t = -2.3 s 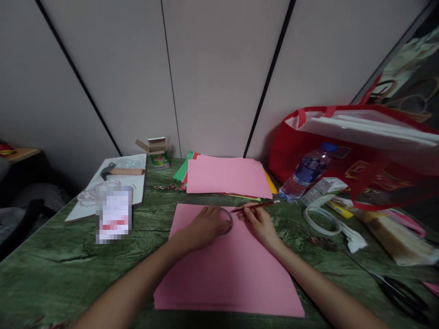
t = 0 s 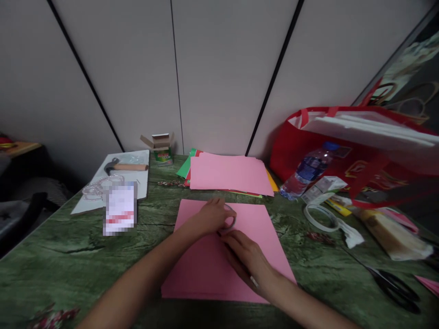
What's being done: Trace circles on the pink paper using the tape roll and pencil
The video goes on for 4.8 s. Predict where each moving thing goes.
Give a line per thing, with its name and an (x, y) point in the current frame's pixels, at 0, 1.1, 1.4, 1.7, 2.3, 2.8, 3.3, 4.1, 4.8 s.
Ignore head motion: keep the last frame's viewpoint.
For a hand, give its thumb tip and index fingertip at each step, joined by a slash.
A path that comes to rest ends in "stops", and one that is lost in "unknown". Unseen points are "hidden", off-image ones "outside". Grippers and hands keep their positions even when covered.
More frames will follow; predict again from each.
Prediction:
thin tape roll: (225, 218) hidden hidden hidden hidden (225, 214) (224, 215) (256, 214) (254, 216)
red pencil: (238, 260) (199, 194) (195, 197) (196, 197) (209, 185) (237, 182) (268, 193) (272, 195) (276, 192)
left hand: (225, 223)/(229, 221) (224, 223)/(230, 218) (225, 223)/(233, 216) (224, 221)/(233, 214) (227, 222)/(231, 219) (222, 220)/(228, 222) (227, 231)/(226, 223) (257, 229)/(256, 228) (259, 231)/(254, 228)
right hand: (228, 251)/(215, 242) (200, 206)/(197, 206) (200, 211)/(198, 213) (200, 208)/(197, 210) (208, 190)/(206, 191) (230, 185)/(230, 186) (264, 193)/(265, 200) (274, 191)/(274, 194) (274, 191)/(273, 195)

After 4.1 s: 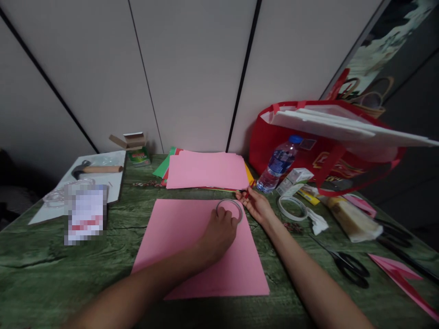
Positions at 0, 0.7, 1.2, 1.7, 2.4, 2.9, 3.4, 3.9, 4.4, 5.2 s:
red pencil: (246, 192) (248, 189) (247, 186) (231, 183) (217, 184) (215, 185) (227, 183) (246, 184) (260, 195) (264, 195)
left hand: (230, 226)/(230, 225) (233, 228)/(229, 225) (243, 240)/(245, 224) (243, 241)/(243, 225) (242, 240)/(243, 221) (242, 240)/(243, 222) (243, 241)/(243, 222) (242, 241)/(241, 222) (203, 203)/(201, 187) (111, 194)/(92, 191)
right hand: (247, 187)/(248, 191) (245, 188)/(246, 192) (244, 187)/(243, 187) (223, 187)/(226, 184) (213, 195)/(210, 191) (213, 195)/(208, 192) (222, 191)/(219, 188) (237, 192)/(236, 190) (253, 199)/(253, 196) (255, 200)/(254, 196)

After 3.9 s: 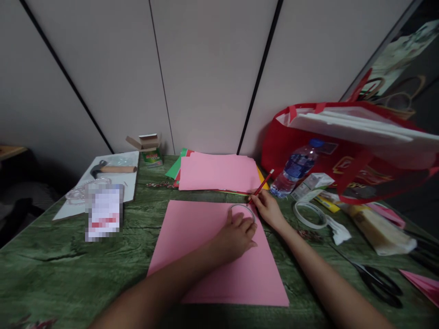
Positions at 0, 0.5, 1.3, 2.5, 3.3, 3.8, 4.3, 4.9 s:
red pencil: (261, 186) (277, 199) (282, 199) (270, 190) (267, 194) (284, 201) (283, 206) (263, 221)
left hand: (257, 246)/(256, 226) (217, 205)/(215, 189) (127, 192)/(110, 189) (248, 231)/(256, 224) (247, 228)/(250, 224) (250, 239)/(250, 238) (243, 247)/(248, 240) (250, 240)/(249, 229)
right hand: (251, 195)/(250, 193) (270, 203)/(269, 200) (272, 204)/(270, 200) (260, 195)/(261, 193) (258, 198)/(259, 199) (271, 201)/(271, 201) (269, 203)/(266, 203) (252, 215)/(252, 209)

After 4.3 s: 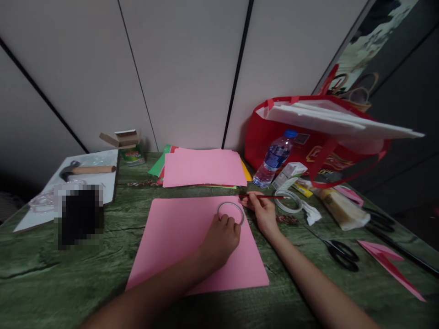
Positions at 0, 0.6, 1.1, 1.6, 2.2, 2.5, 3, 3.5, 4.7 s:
red pencil: (263, 196) (246, 212) (248, 212) (248, 212) (248, 212) (248, 211) (258, 198) (243, 187) (271, 218)
left hand: (228, 239)/(232, 231) (234, 232)/(233, 222) (237, 234)/(234, 223) (238, 236)/(233, 224) (236, 234)/(233, 224) (233, 231)/(228, 224) (224, 219)/(228, 214) (226, 216)/(235, 210) (230, 218)/(234, 214)
right hand: (251, 194)/(249, 195) (236, 207)/(236, 202) (236, 208)/(237, 203) (236, 207)/(237, 203) (235, 207)/(237, 203) (235, 207)/(237, 202) (247, 192)/(243, 192) (240, 183)/(234, 193) (258, 214)/(253, 228)

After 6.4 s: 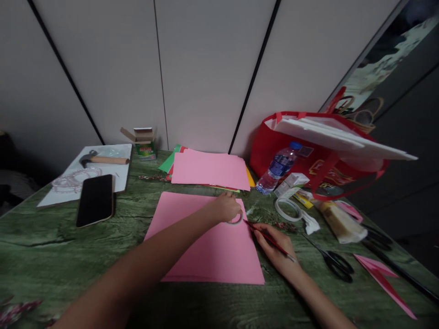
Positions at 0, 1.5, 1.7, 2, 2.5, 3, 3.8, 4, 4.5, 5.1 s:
thin tape roll: (232, 213) (231, 212) (231, 213) (231, 212) (231, 212) (231, 211) (214, 200) (217, 218) (219, 234) (220, 235)
red pencil: (269, 240) (226, 244) (265, 201) (248, 176) (215, 192) (244, 184) (261, 262) (249, 254) (249, 213) (250, 213)
pink paper sheets: (202, 236) (202, 236) (202, 236) (202, 236) (202, 236) (202, 236) (196, 233) (187, 231) stops
left hand: (231, 218)/(238, 215) (229, 220)/(241, 214) (229, 219)/(235, 215) (232, 218)/(236, 215) (235, 223)/(238, 212) (232, 222)/(237, 219) (207, 211)/(209, 214) (208, 230)/(210, 232) (209, 255)/(218, 248) (211, 253)/(216, 250)
right hand: (256, 233)/(252, 230) (227, 238)/(222, 231) (254, 210)/(252, 213) (240, 183)/(239, 181) (213, 200)/(215, 202) (234, 191)/(235, 191) (244, 270)/(245, 251) (234, 266)/(236, 247) (243, 206)/(233, 206) (238, 211)/(236, 208)

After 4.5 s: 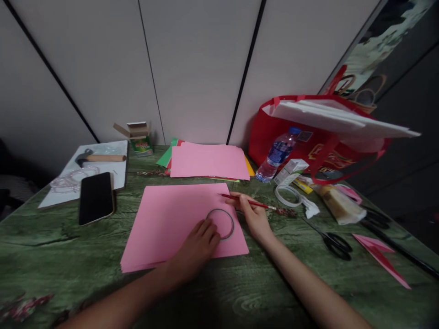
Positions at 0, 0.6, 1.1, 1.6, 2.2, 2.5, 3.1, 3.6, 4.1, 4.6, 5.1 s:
red pencil: (248, 201) (249, 202) (246, 200) (244, 198) (226, 192) (218, 192) (215, 191) (221, 189) (231, 189) (244, 192) (258, 209)
left hand: (211, 244)/(220, 237) (213, 242)/(217, 239) (217, 242)/(218, 238) (224, 255)/(231, 239) (226, 259)/(234, 240) (226, 257)/(234, 239) (227, 257)/(233, 239) (226, 257)/(233, 239) (228, 258)/(233, 240) (229, 260)/(234, 238) (228, 255)/(233, 240)
right hand: (242, 195)/(232, 195) (237, 201)/(235, 198) (238, 200)/(236, 199) (233, 201)/(231, 200) (219, 198)/(216, 200) (213, 199)/(210, 202) (211, 199)/(210, 202) (216, 196)/(216, 200) (225, 194)/(225, 198) (236, 199)/(235, 202) (246, 211)/(242, 211)

